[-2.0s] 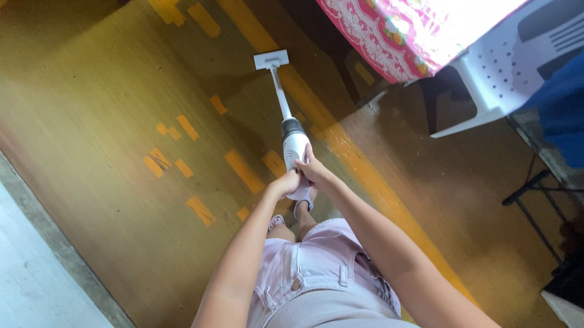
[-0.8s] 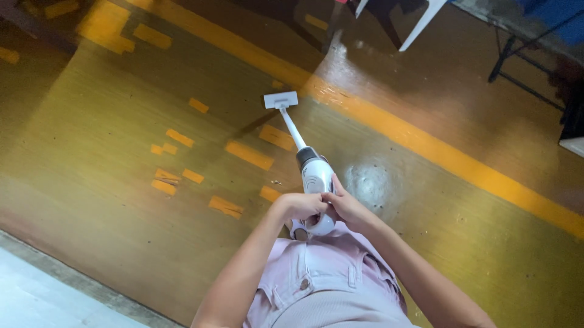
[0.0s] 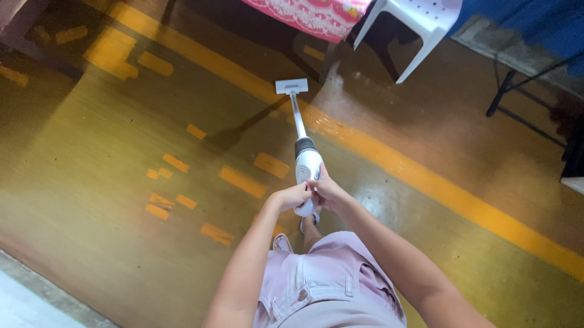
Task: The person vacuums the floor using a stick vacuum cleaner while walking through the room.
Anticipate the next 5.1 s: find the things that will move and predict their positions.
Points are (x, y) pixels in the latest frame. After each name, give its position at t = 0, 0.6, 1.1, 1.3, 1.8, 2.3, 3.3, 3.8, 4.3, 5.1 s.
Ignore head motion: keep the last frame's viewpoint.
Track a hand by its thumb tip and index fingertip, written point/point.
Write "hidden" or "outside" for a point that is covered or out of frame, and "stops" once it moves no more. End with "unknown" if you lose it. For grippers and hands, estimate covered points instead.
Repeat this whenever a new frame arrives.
white stick vacuum cleaner: (304, 145) (317, 149) (344, 213) (357, 236) (374, 209) (379, 158) (394, 239) (413, 245) (421, 188) (411, 199)
left hand: (314, 193)/(317, 189) (332, 202)/(322, 189) (350, 279)/(344, 258) (358, 303)/(352, 291) (366, 271)/(366, 257) (377, 206)/(367, 194) (386, 302)/(377, 302) (403, 305)/(393, 305) (413, 233)/(406, 225) (403, 248)/(401, 246)
right hand: (307, 183)/(322, 163) (325, 183)/(336, 166) (348, 256)/(361, 243) (359, 283)/(373, 266) (367, 250)/(384, 239) (373, 192)/(391, 180) (389, 279)/(404, 267) (406, 283)/(419, 270) (414, 221)/(427, 211) (409, 237)/(420, 222)

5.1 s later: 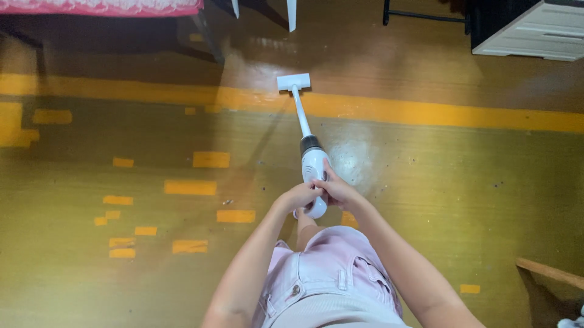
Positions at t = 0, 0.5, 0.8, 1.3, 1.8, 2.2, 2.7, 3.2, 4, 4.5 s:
white stick vacuum cleaner: (310, 143) (282, 200) (266, 203) (254, 149) (246, 134) (252, 159) (283, 214) (302, 205) (297, 139) (291, 174)
left hand: (322, 191)/(324, 189) (300, 252)/(304, 255) (293, 250)/(299, 253) (278, 192)/(284, 187) (274, 180)/(271, 166) (283, 209)/(286, 199) (304, 275)/(306, 264) (317, 264)/(315, 248) (311, 190)/(306, 181) (307, 232)/(312, 227)
right hand: (314, 180)/(326, 161) (286, 243)/(302, 210) (275, 242)/(289, 207) (266, 185)/(275, 159) (256, 170)/(266, 145) (263, 196)/(277, 171) (291, 253)/(307, 224) (305, 247)/(321, 218) (299, 179)/(309, 151) (297, 214)/(307, 180)

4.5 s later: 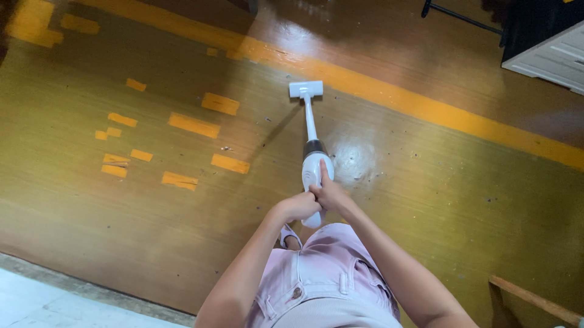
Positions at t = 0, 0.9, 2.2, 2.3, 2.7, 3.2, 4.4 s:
white stick vacuum cleaner: (314, 148) (278, 142) (264, 199) (262, 216) (256, 239) (238, 195) (245, 239)
left hand: (319, 207)/(322, 204) (302, 196)/(304, 189) (296, 250)/(293, 242) (299, 270)/(298, 262) (301, 286)/(301, 278) (276, 235)/(281, 229) (283, 287)/(288, 279)
right hand: (311, 188)/(327, 158) (284, 184)/(290, 151) (271, 242)/(278, 203) (275, 260)/(277, 220) (276, 283)/(273, 240) (256, 240)/(255, 203) (265, 275)/(270, 236)

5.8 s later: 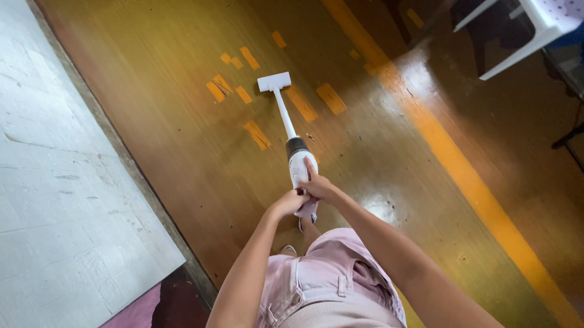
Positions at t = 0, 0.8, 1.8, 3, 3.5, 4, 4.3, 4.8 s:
white stick vacuum cleaner: (296, 146) (304, 190) (263, 240) (253, 219) (263, 314) (246, 320) (224, 271) (200, 236)
left hand: (310, 195)/(313, 196) (325, 248)/(324, 246) (300, 294)/(306, 293) (282, 255)/(292, 260) outside outside (248, 300)/(264, 300) (217, 273)/(238, 271)
right hand: (299, 185)/(308, 155) (306, 227)/(320, 196) (278, 287)/(281, 244) (288, 248)/(285, 253) outside outside (247, 310)/(256, 277) (222, 267)/(233, 234)

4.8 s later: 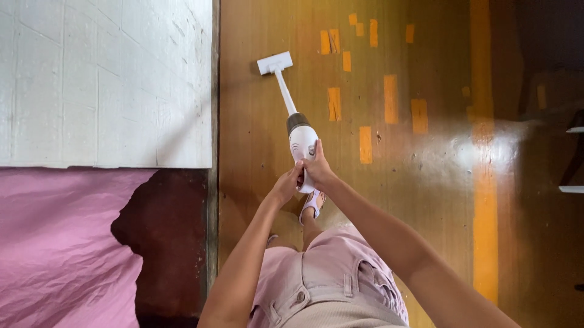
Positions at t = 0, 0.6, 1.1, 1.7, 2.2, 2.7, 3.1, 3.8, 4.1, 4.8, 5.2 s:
white stick vacuum cleaner: (297, 122) (338, 143) (385, 193) (401, 137) (394, 127) (392, 151) (385, 204) (338, 226) (314, 193) (303, 197) (302, 233)
left hand: (299, 162)/(308, 174) (342, 174)/(345, 193) (383, 217)/(378, 250) (394, 178)/(390, 181) (383, 166)/(379, 177) (382, 181)/(377, 205) (385, 230)/(384, 253) (352, 259)/(350, 281) (320, 239)/(324, 244) (308, 241)/(313, 255) (306, 277)/(310, 291)
right hand: (301, 160)/(320, 140) (343, 184)/(361, 170) (383, 239)/(401, 225) (390, 172)/(407, 163) (385, 161)/(402, 153) (385, 191)/(404, 178) (386, 246)/(403, 225) (351, 268)/(366, 242) (322, 232)/(337, 205) (309, 242)/(325, 214) (310, 280)/(331, 250)

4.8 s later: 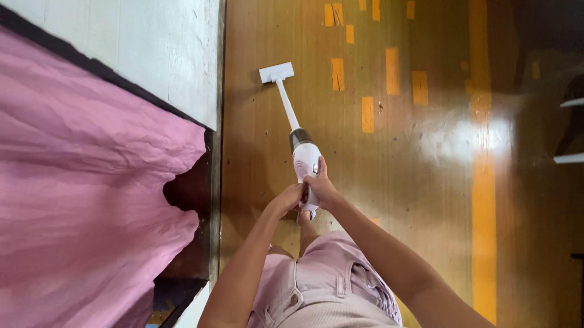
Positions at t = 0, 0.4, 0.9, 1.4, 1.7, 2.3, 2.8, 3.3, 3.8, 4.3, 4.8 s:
white stick vacuum cleaner: (299, 138) (297, 163) (291, 172) (286, 135) (282, 107) (267, 131) (240, 147) (247, 125) (243, 94) (261, 105) (284, 140)
left hand: (304, 182)/(308, 196) (300, 206)/(304, 219) (294, 216)/(294, 226) (286, 173)/(289, 184) (283, 144)/(287, 154) (270, 155)/(279, 181) (236, 180)/(240, 201) (245, 165)/(247, 178) (238, 133)/(250, 140) (247, 129)/(263, 150) (268, 147)/(273, 182)
right hand: (305, 178)/(321, 156) (303, 204)/(325, 183) (294, 208)/(319, 190) (287, 166)/(307, 152) (283, 138)/(302, 123) (272, 165)/(292, 151) (246, 184)/(270, 172) (246, 156)/(270, 148) (242, 128)/(259, 112) (258, 141)/(278, 129) (276, 166)/(294, 162)

